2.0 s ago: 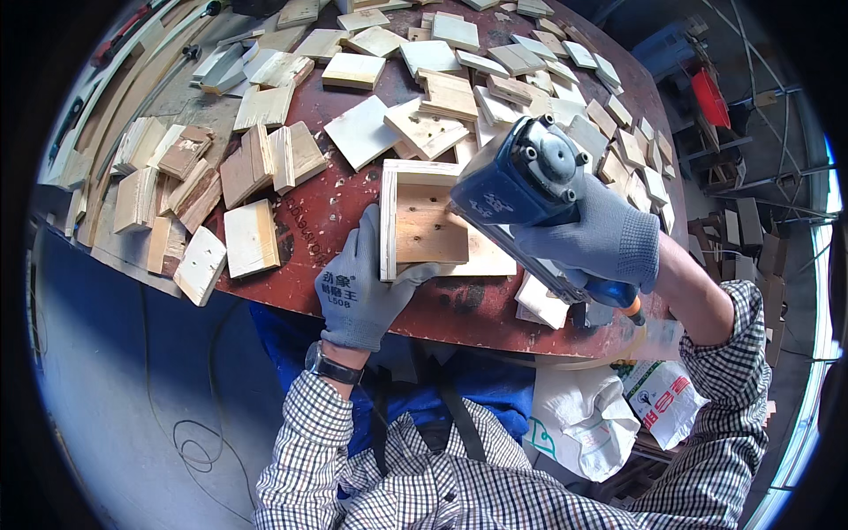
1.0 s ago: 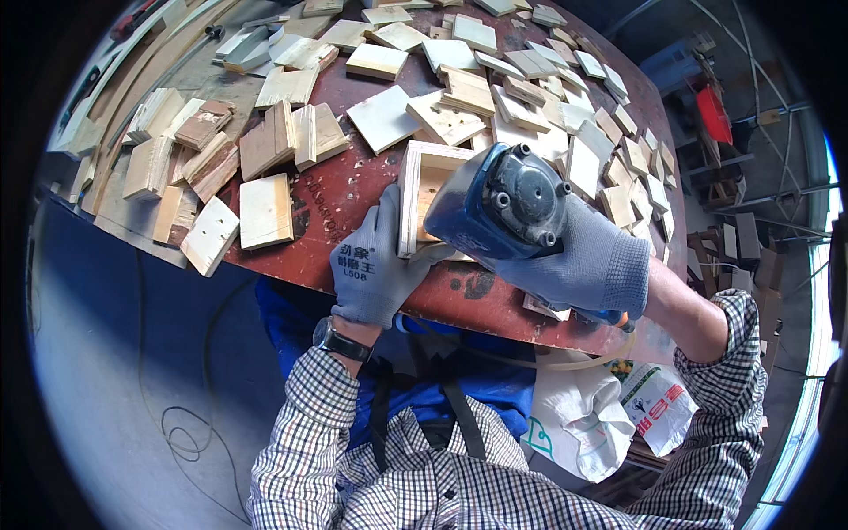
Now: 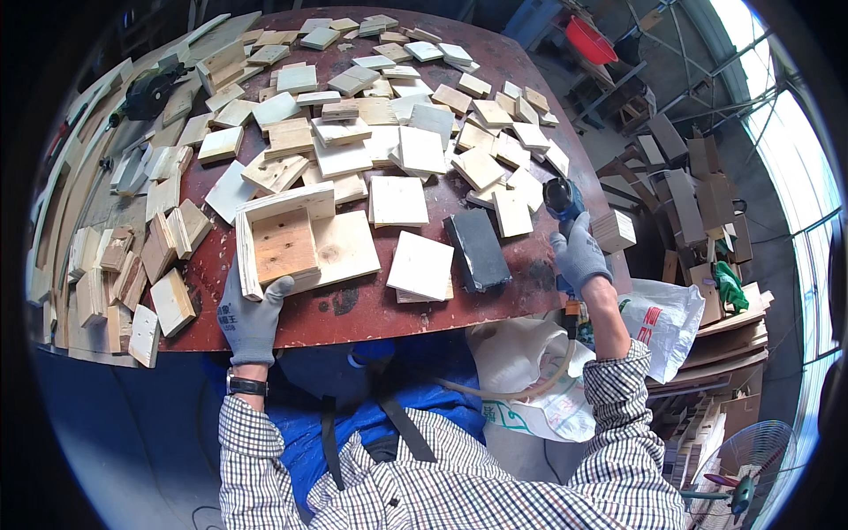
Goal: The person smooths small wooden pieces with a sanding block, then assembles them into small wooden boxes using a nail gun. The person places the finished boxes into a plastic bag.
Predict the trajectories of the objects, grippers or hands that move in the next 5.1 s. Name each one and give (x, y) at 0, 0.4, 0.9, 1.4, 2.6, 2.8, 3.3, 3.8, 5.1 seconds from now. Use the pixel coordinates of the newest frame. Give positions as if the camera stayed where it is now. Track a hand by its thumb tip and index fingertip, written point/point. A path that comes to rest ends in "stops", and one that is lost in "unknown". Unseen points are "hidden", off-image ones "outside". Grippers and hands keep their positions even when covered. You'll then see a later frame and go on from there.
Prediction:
blue pneumatic nail gun: (566, 219) (562, 234) (550, 240) stops
tan square plywood piece: (420, 265) (420, 265) (420, 265) (419, 261) (288, 240) (283, 239) (307, 233) (291, 232) (302, 243)
pale square plywood piece: (424, 295) (424, 295) (424, 295) (424, 295) (392, 277) (418, 266) stops
right hand: (554, 235)/(578, 214) (550, 247)/(580, 228) (483, 255)/(511, 197) (432, 302)/(420, 218) (378, 309)/(365, 238) (308, 284)/(295, 232) (325, 200)/(319, 196) (321, 223)/(318, 186) (321, 265)/(340, 238)

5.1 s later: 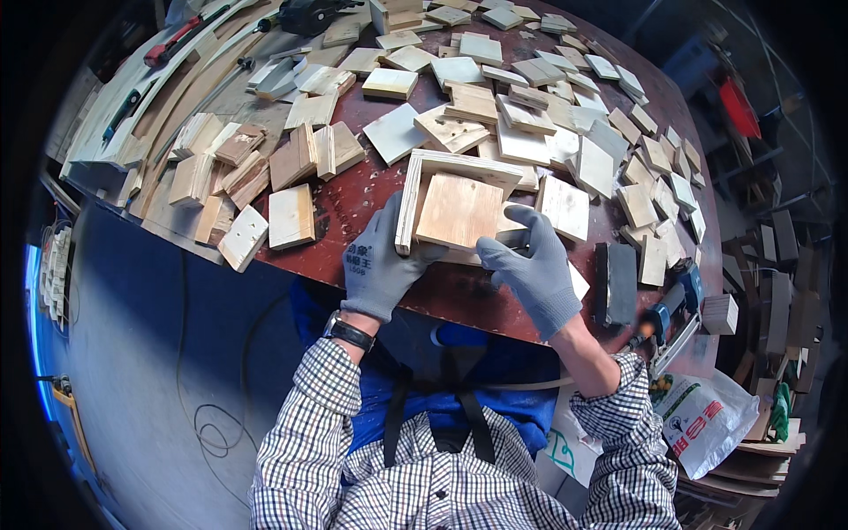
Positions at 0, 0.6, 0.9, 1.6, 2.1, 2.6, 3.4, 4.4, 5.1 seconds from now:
tan square plywood piece: (458, 212) (445, 203) (438, 200) (443, 206) (469, 216) (474, 214) (463, 214) (445, 201) (450, 203)
left hand: (450, 249)/(404, 193) (441, 247)/(400, 198) (425, 243)/(390, 207) (428, 247)/(389, 208) (450, 254)/(404, 197) (444, 247)/(403, 193) (444, 249)/(402, 193) (434, 244)/(395, 206) (422, 248)/(378, 204)
right hand: (481, 243)/(503, 224) (475, 254)/(488, 204) (482, 246)/(477, 197) (477, 231)/(477, 210) (512, 210)/(497, 197) (522, 237)/(504, 235) (475, 252)/(501, 204) (482, 238)/(467, 184) (477, 243)/(475, 193)

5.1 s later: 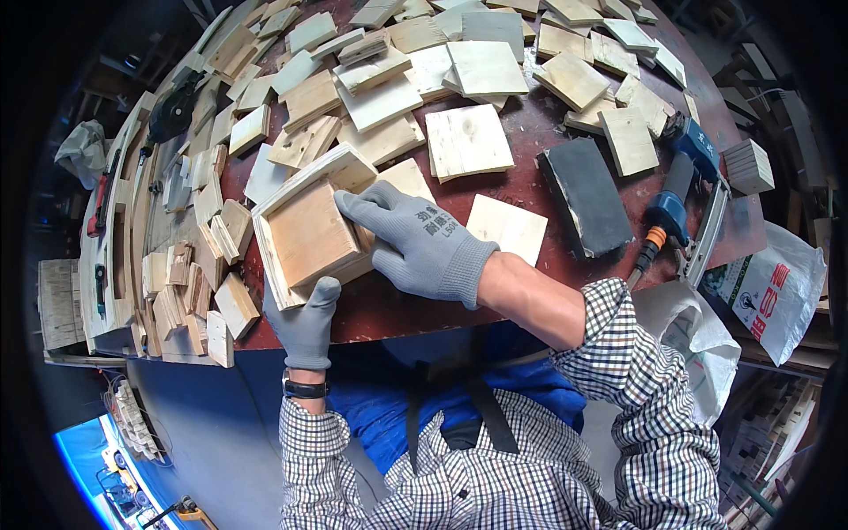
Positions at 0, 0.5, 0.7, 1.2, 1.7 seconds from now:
left hand: (333, 278)/(291, 251) (313, 276)/(288, 265) (315, 272)/(289, 265) (332, 268)/(298, 258) (350, 262)/(296, 245)
right hand: (376, 245)/(344, 196) (380, 253)/(353, 190) (388, 242)/(364, 176) (399, 227)/(372, 173) (344, 252)/(335, 201)

